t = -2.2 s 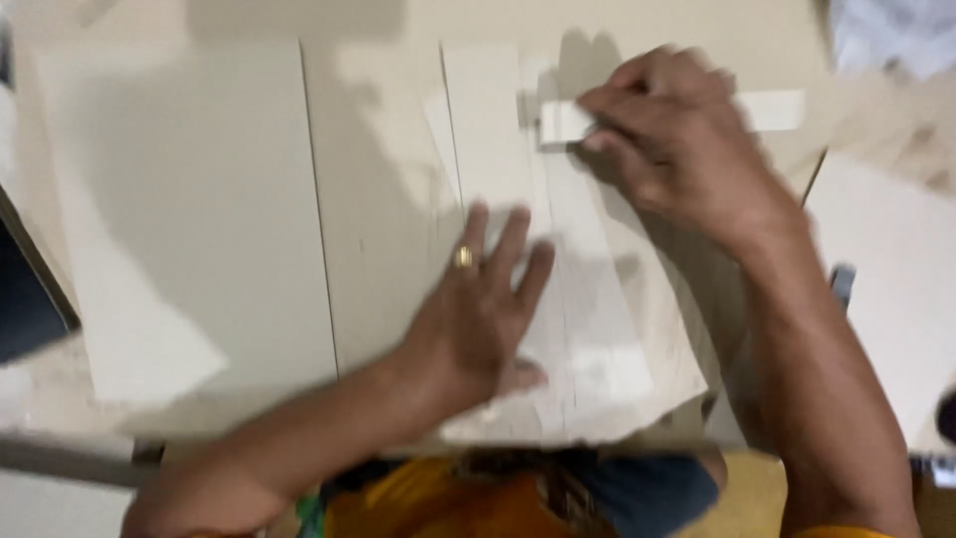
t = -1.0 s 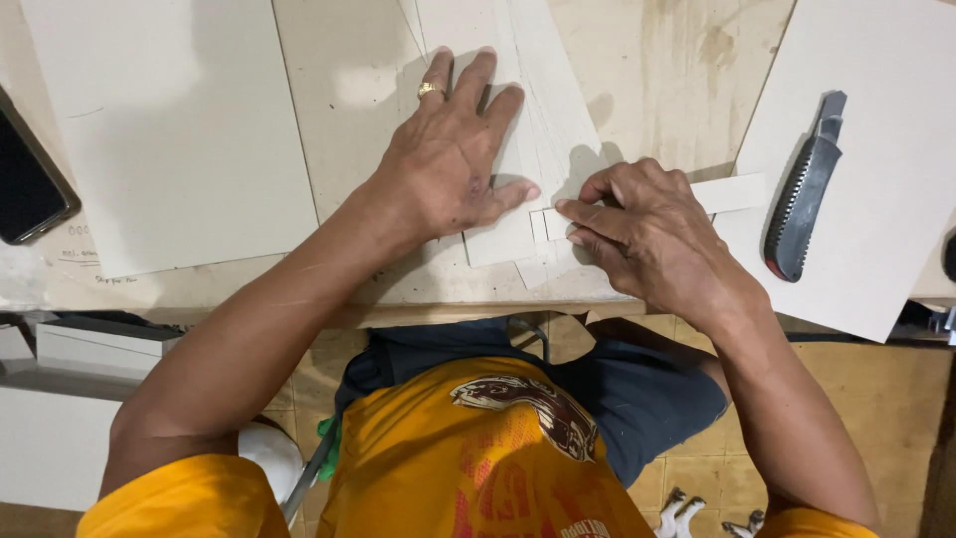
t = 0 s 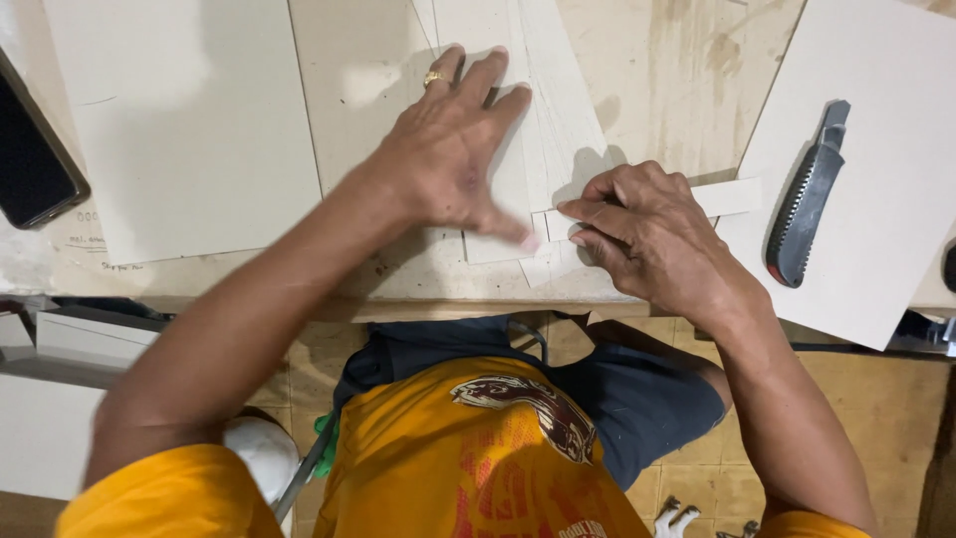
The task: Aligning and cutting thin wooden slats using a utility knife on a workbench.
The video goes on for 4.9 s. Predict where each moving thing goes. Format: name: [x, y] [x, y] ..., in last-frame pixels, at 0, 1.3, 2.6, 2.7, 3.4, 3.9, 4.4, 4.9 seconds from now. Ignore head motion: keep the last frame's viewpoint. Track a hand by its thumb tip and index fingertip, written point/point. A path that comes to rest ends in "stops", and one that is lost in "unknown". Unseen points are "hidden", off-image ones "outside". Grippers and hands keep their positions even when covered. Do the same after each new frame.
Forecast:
short narrow marked strip: [648, 211] [652, 205] [652, 210] [651, 209] [652, 210] [651, 209] [652, 209] [677, 181]
left hand: [531, 244]/[527, 88] [503, 277]/[529, 86] [533, 241]/[528, 84] [533, 240]/[528, 84] [531, 241]/[529, 83] [528, 240]/[527, 85] [535, 235]/[526, 82] [534, 223]/[533, 73]
right hand: [580, 249]/[561, 210] [584, 243]/[567, 205] [582, 246]/[565, 209] [583, 247]/[566, 209] [583, 247]/[565, 209] [581, 244]/[564, 209] [582, 246]/[567, 209] [607, 211]/[596, 179]

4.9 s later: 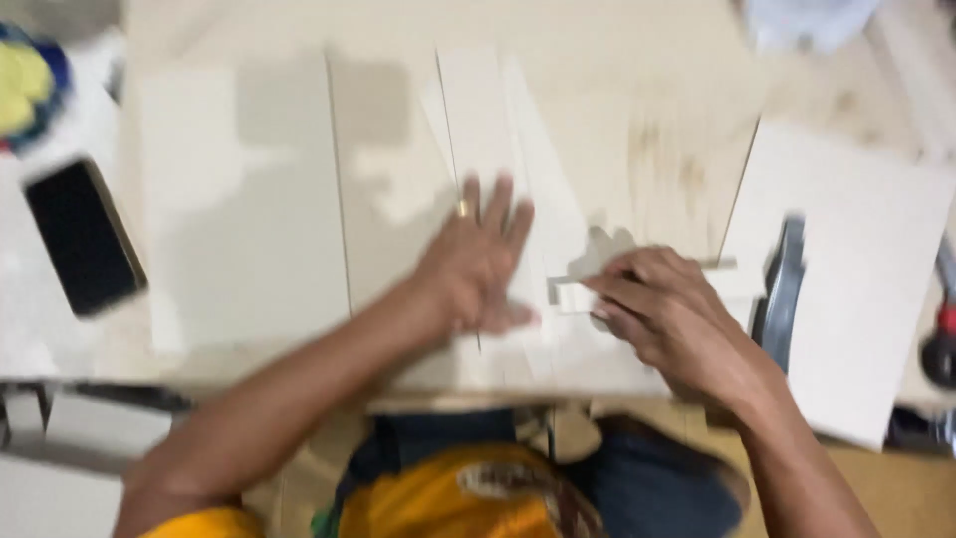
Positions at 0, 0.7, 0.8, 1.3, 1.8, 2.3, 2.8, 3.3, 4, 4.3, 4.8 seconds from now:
short narrow marked strip: [654, 288] [604, 87] [603, 87] [603, 89] [600, 88] [598, 88] [596, 89] [596, 87] [629, 260] [642, 320] [635, 310]
left hand: [533, 320]/[529, 196] [544, 337]/[526, 191] [543, 337]/[526, 190] [542, 336]/[526, 190] [539, 337]/[524, 190] [540, 335]/[524, 190] [540, 338]/[523, 191] [539, 335]/[523, 190] [524, 324]/[518, 187] [525, 324]/[518, 192] [534, 326]/[519, 192]
right hand: [595, 312]/[585, 285] [547, 117]/[533, 90] [547, 118]/[530, 89] [545, 121]/[529, 93] [542, 121]/[527, 94] [540, 121]/[525, 94] [539, 123]/[522, 94] [539, 120]/[522, 94] [569, 277]/[565, 252] [585, 348]/[569, 310] [581, 336]/[559, 305]

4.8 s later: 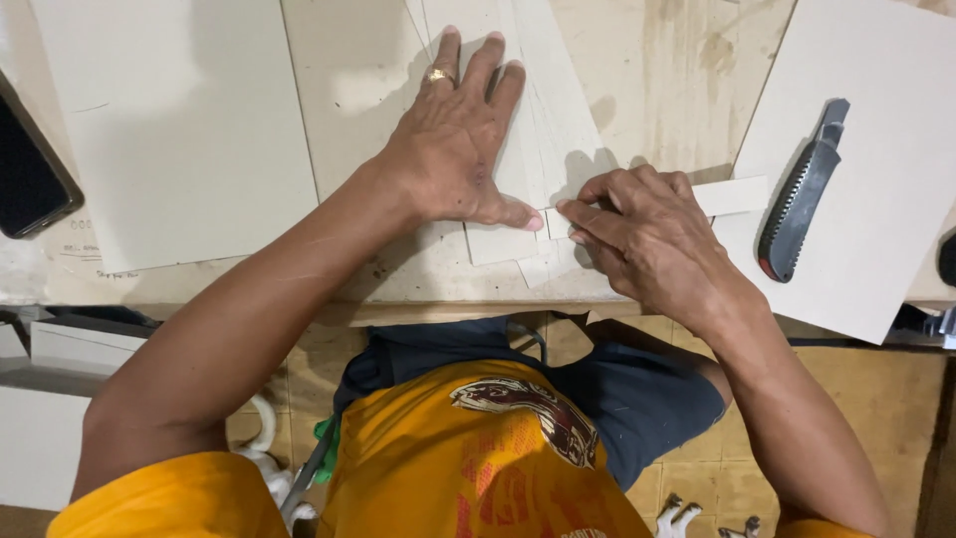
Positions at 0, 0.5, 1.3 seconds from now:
left hand: [536, 232]/[518, 69] [540, 234]/[516, 67] [537, 252]/[519, 64]

